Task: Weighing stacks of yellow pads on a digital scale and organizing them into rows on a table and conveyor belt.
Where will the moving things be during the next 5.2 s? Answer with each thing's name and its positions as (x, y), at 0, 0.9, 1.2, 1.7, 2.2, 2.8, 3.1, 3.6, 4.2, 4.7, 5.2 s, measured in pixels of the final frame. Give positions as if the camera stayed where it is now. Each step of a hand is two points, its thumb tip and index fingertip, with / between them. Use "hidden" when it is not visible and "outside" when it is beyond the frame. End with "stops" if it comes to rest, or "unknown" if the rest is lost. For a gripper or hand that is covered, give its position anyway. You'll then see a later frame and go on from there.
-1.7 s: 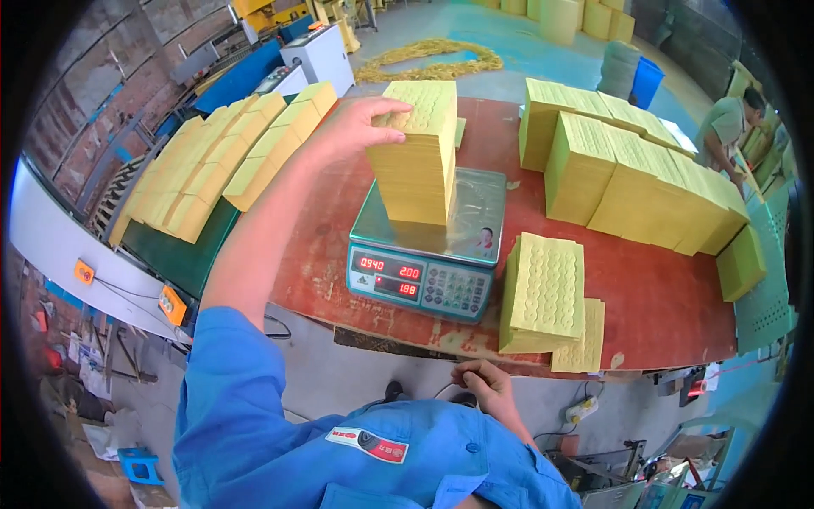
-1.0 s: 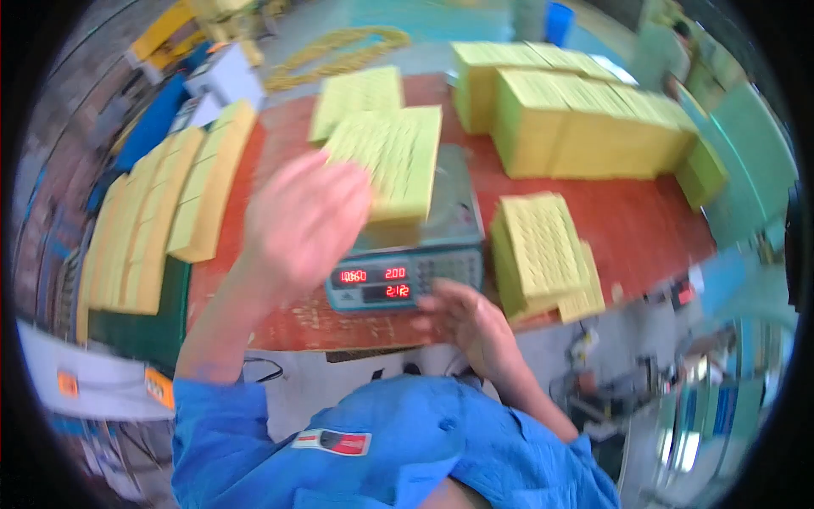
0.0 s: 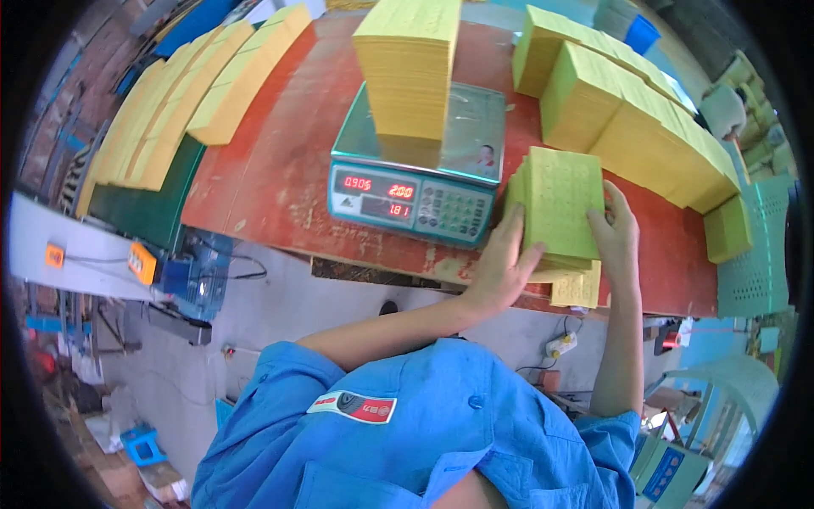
tall stack of yellow pads: (408, 66) (418, 63) (396, 78) (417, 109) (646, 109) (690, 232) (711, 230) (719, 221) stops
left hand: (536, 247)/(516, 207) (378, 12)/(391, 24) (358, 37)/(382, 52) (365, 63)/(393, 81) (552, 10)/(577, 30) (705, 220)/(690, 228) (720, 220)/(703, 225) (734, 211)/(718, 214) (661, 150)/(630, 111) (209, 114)/(197, 117) (220, 105)/(215, 104)
right hand: (591, 212)/(599, 185) (464, 96)/(470, 85) (435, 126)/(443, 110) (439, 187)/(425, 178) (649, 231)/(634, 203) (684, 272)/(679, 267) (679, 262)/(685, 262) (675, 254)/(692, 246) (698, 223)/(701, 207) (367, 219)/(350, 213) (286, 257)/(278, 254)

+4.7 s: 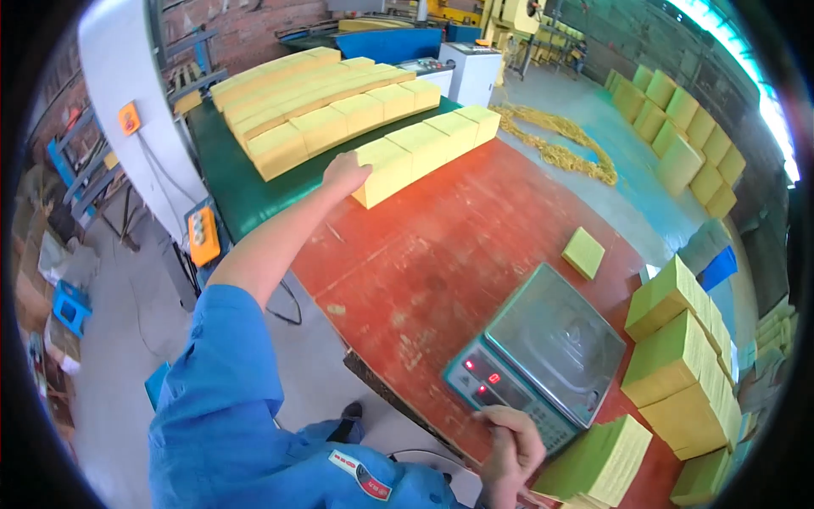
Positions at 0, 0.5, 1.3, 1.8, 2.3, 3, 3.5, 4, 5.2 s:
block of yellow pads: (380, 172) (374, 179) (432, 349) (585, 337) (572, 340) stops
block of yellow pads: (421, 149) (421, 149) (421, 149) (421, 149) (421, 149) (406, 319) (384, 344) (387, 375) (619, 305)
left hand: (374, 167)/(359, 156) (384, 162)/(378, 154) (404, 335)/(423, 327) (543, 310)/(563, 324) (415, 123)/(400, 118) (418, 299)/(442, 289) (344, 345)/(359, 342) (347, 376)/(368, 363) (630, 273)/(611, 278)
right hand: (503, 433)/(494, 422) (374, 382)/(365, 371) (416, 432)/(465, 386) (582, 360)/(613, 329) (532, 345)/(552, 306) (431, 321)/(453, 293) (401, 368)/(428, 343) (442, 413)/(438, 398) (629, 340)/(616, 331)

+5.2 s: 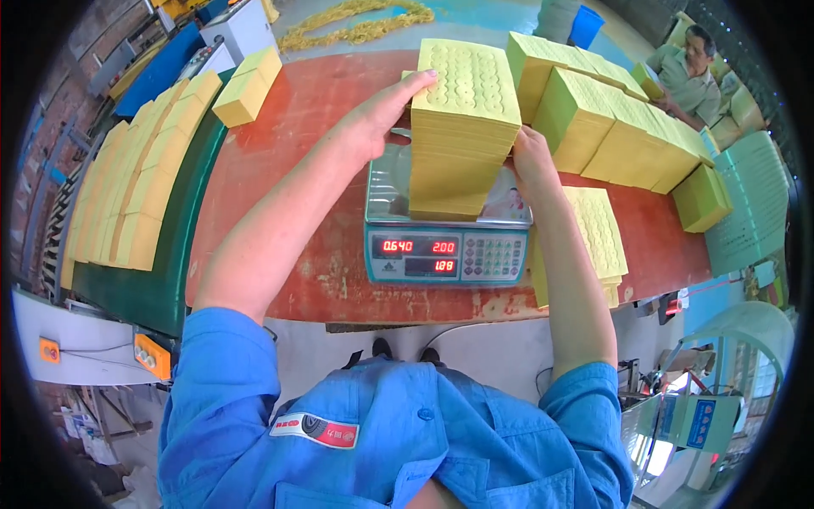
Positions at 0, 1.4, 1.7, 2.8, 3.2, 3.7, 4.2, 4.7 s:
block of yellow pads: (452, 188) (452, 188) (452, 188) (432, 197) (428, 214) (522, 168) (668, 241) (681, 230)
block of yellow pads: (463, 108) (463, 114) (463, 114) (443, 122) (425, 136) (477, 80) (667, 198) (686, 198)
left hand: (441, 75)/(440, 92) (332, 288)/(353, 278) (344, 296)/(363, 287) (428, 75)/(440, 99) (412, 91)/(424, 114) (456, 64)/(474, 71) (674, 184)/(661, 191) (696, 198)/(679, 200)
right hand: (505, 128)/(488, 130) (540, 305)/(521, 287) (540, 311)/(521, 296) (486, 136)/(476, 126) (467, 254)/(455, 242) (560, 217)/(533, 201) (667, 255)/(655, 246) (677, 248)/(681, 245)

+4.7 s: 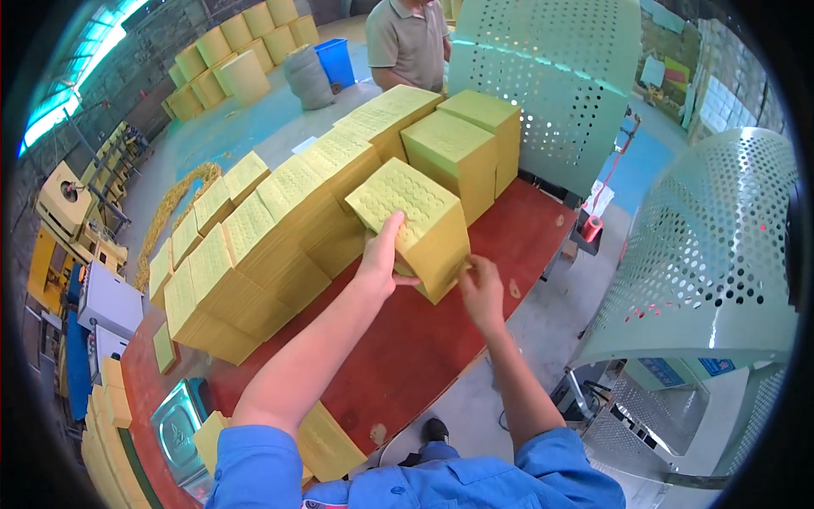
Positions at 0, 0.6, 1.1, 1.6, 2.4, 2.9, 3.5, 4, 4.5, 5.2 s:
block of yellow pads: (435, 258) (439, 234) (418, 223) stops
block of yellow pads: (406, 214) (418, 185) stops
block of yellow pads: (117, 406) (117, 406) (117, 406) (117, 406) (117, 406) (131, 407) (151, 441) outside outside (145, 463)
block of yellow pads: (112, 373) (112, 373) (112, 373) (112, 373) (112, 373) (112, 375) (128, 399) (162, 462) (171, 484) (171, 484)
left hand: (398, 213)/(402, 224) (412, 179)/(408, 198) (282, 283)/(280, 248) (138, 464)/(141, 444) (118, 428)/(105, 423) (117, 376)/(105, 372) (138, 411)/(124, 399) (185, 483)/(159, 466) outside (147, 459)/(151, 440)
right hand: (462, 271)/(471, 254) (445, 277)/(458, 246) (447, 263)/(446, 241) (199, 507)/(185, 497) outside outside outside outside outside (170, 494)/(141, 474)

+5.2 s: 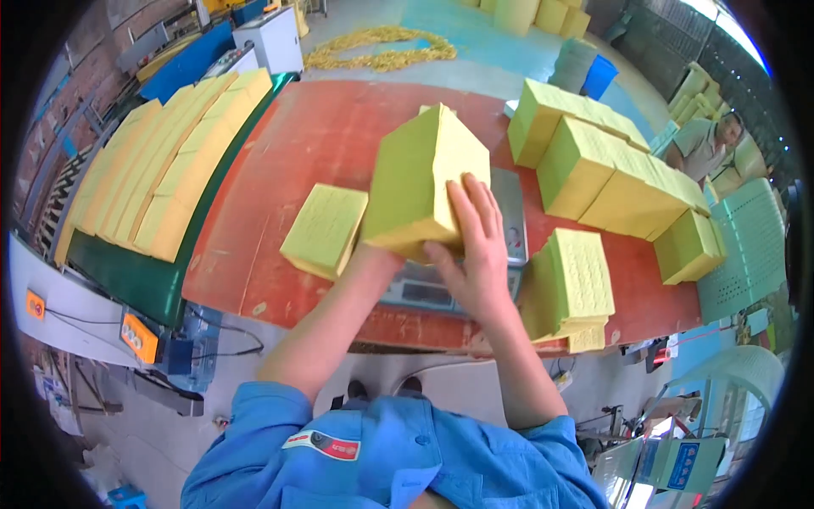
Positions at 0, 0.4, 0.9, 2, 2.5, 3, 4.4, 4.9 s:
block of yellow pads: (426, 182) (452, 187) (449, 190) (456, 193) stops
block of yellow pads: (326, 230) (326, 230) (322, 255) (274, 327) (453, 120) (464, 137) (476, 128) (476, 128)
left hand: (401, 178)/(422, 168) (375, 216)/(380, 211) (318, 288)/(330, 236) (260, 343)/(254, 314) (410, 86)/(432, 97) (446, 97)/(446, 116) (380, 183)/(401, 184) (323, 289)/(347, 294)
right hand: (434, 245)/(456, 188) (449, 217)/(453, 176) (440, 218)/(444, 173) (297, 344)/(317, 310) (505, 131)/(484, 136) (502, 149)/(489, 154) (515, 224)/(504, 211) (477, 363)/(470, 349)

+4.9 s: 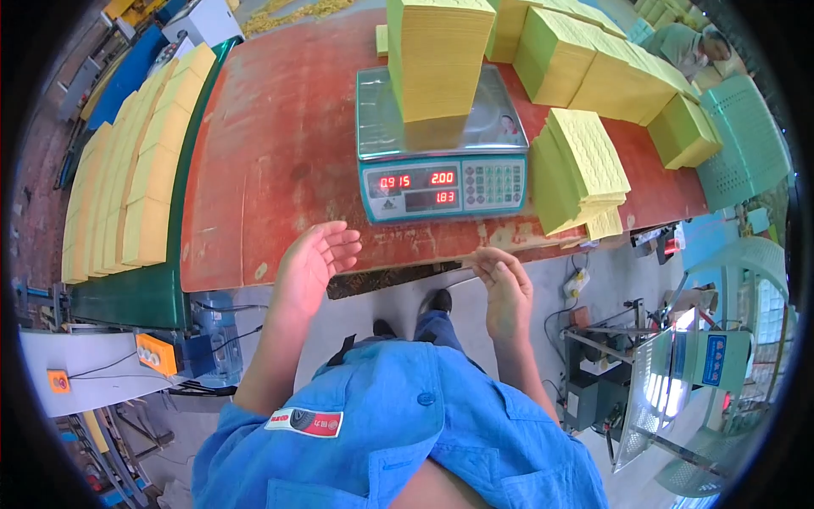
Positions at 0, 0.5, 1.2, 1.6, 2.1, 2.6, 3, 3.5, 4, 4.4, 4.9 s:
block of yellow pads: (435, 89) (435, 89) (435, 89) (435, 89) (435, 89) (435, 89) (435, 89) (435, 89) (431, 121) (418, 155) (498, 122)
block of yellow pads: (440, 28) (440, 28) (440, 28) (440, 28) (440, 28) (440, 28) (440, 28) (440, 28) (447, 57) (417, 79) (431, 35)
thin bunch of yellow sheets: outside outside outside outside (560, 152) (591, 151) stops
left hand: (316, 228)/(343, 227) (329, 212)/(355, 212) (439, 13)/outside (441, 8)/outside (548, 242)/(555, 207) (474, 203)/(475, 152) (365, 167)/(324, 114) (340, 15)/(327, 24) (426, 18)/(433, 52) (398, 44)/(412, 72) (315, 11)/(352, 18)
right hand: (499, 265)/(488, 251) (504, 252)/(492, 240) (491, 222)/(476, 219) (494, 222)/(480, 220) (587, 177)/(578, 150) (614, 160)/(610, 128) (609, 155)/(611, 123) (507, 71)/(498, 62) (477, 99)/(468, 96) (470, 179)/(455, 173) (529, 141)/(501, 129)

